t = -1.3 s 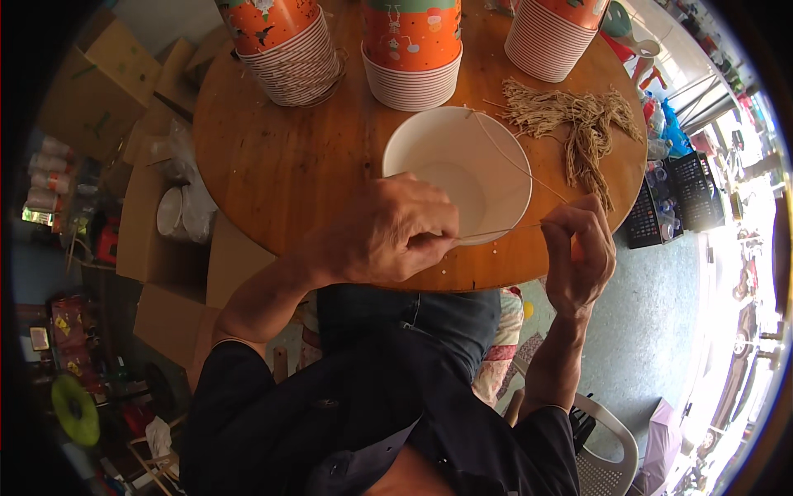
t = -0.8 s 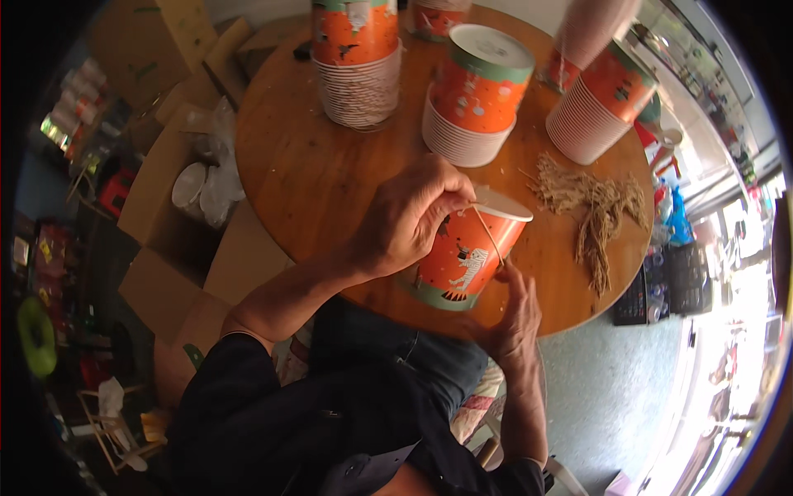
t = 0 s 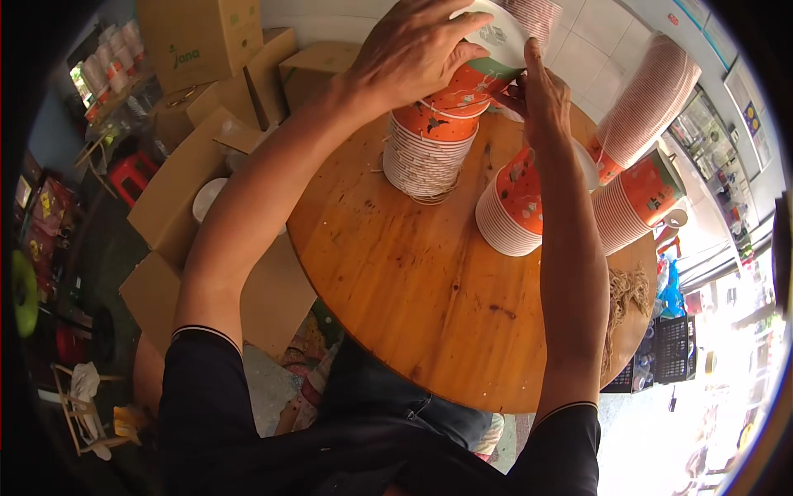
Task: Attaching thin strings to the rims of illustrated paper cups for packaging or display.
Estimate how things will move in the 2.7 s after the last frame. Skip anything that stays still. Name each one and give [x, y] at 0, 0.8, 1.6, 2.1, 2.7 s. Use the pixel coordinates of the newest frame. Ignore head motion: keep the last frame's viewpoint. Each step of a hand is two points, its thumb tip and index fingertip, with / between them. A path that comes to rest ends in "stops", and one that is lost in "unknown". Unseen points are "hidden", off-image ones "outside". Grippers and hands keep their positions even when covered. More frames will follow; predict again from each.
orange illustrated paper cup with string: [471, 67] [454, 93] stops
orange illustrated paper cup: [527, 188] [542, 180] [531, 174] [534, 172] [641, 191]
left hand: [483, 43]/[495, 7] [503, 202]/[501, 168] [496, 234]/[515, 218] [502, 232]/[516, 215] [512, 218]/[520, 193]
right hand: [529, 47]/[514, 70] [564, 167]/[567, 161] [548, 157]/[552, 155] [551, 155]/[555, 151] [702, 243]/[698, 227]

